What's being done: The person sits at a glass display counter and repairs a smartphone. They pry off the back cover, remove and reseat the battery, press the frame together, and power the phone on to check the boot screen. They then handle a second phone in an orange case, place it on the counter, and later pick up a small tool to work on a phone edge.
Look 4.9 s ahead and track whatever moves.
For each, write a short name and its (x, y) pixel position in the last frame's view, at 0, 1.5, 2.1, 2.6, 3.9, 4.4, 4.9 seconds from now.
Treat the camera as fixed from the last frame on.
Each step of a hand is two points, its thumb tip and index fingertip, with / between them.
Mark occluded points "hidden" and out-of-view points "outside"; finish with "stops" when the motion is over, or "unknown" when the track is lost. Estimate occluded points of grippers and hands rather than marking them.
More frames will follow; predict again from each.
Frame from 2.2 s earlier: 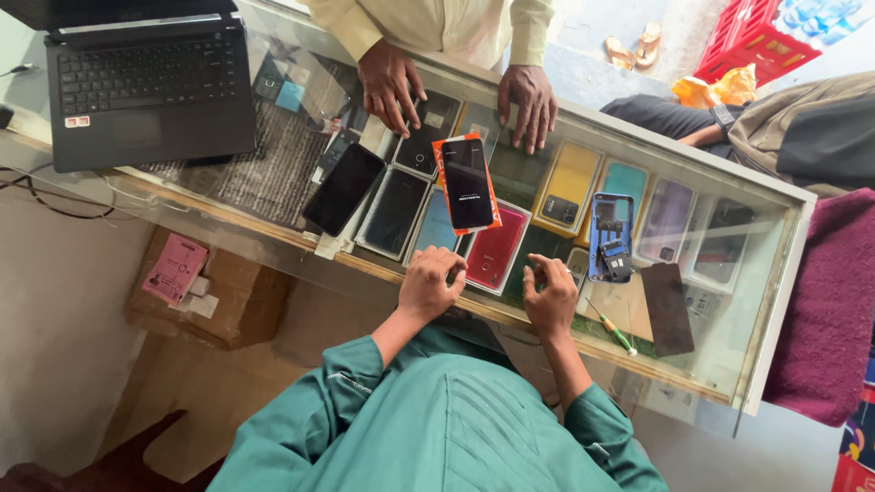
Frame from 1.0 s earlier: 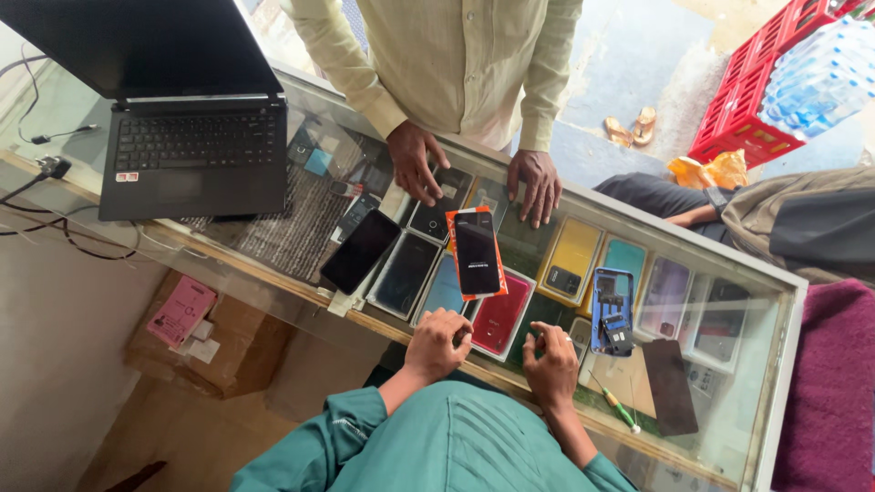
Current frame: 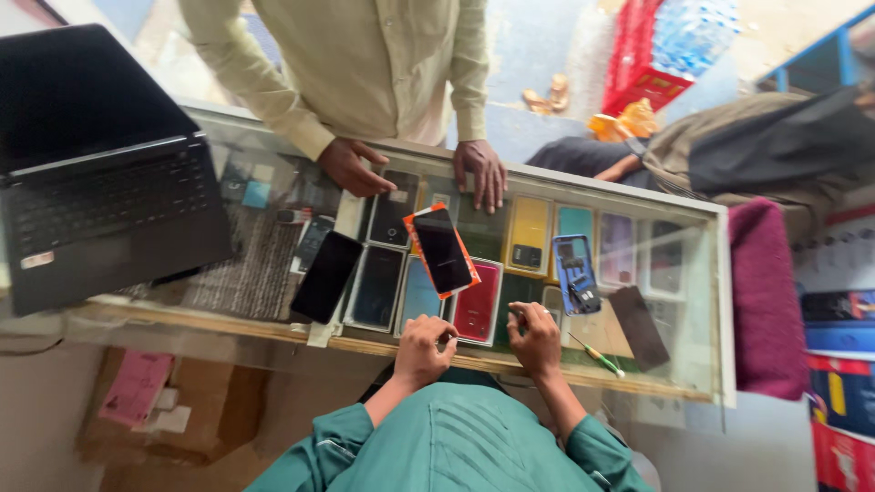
black touchscreen smartphone: (443, 250) (443, 250) (443, 250) (443, 250) (473, 302) (473, 299) (483, 312)
flat orange and white box: (443, 251) (443, 251) (443, 251) (443, 251) (475, 299) (475, 296) (484, 310)
left hand: (461, 335)/(460, 331) (458, 338)/(459, 334) (463, 339)/(463, 335) (454, 322)/(459, 317) (468, 334)/(454, 274) (484, 328)/(459, 268) (499, 339)/(466, 282)

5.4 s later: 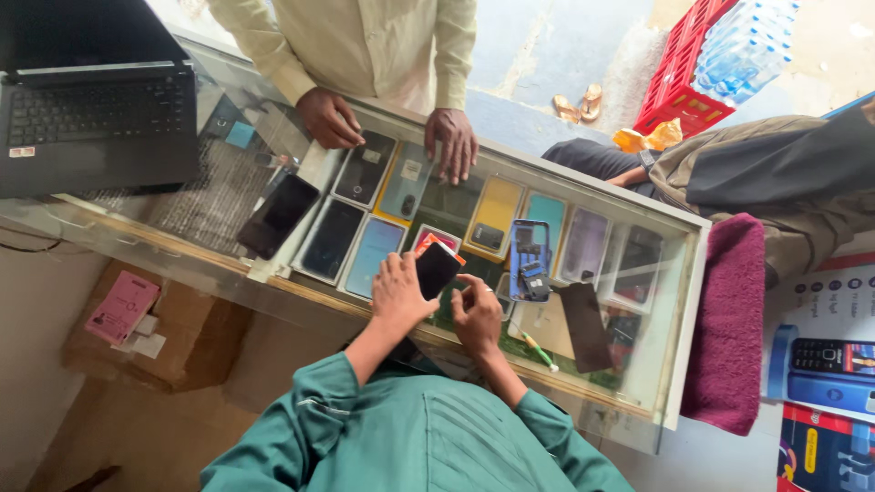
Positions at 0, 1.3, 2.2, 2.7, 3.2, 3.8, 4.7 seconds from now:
black touchscreen smartphone: (431, 275) (432, 274) (419, 288) (418, 297) (417, 305) (403, 311) (410, 307)
left hand: (445, 296)/(413, 245) (451, 286)/(442, 241) (420, 236)/(429, 233) (427, 251)/(427, 255) (430, 258)/(427, 264) (399, 263)/(402, 263) (409, 261)/(424, 269)
right hand: (449, 279)/(456, 261) (461, 274)/(457, 268) (423, 330)/(434, 311) (420, 335)/(433, 315) (419, 331)/(433, 317) (413, 321)/(417, 310) (420, 317)/(423, 309)

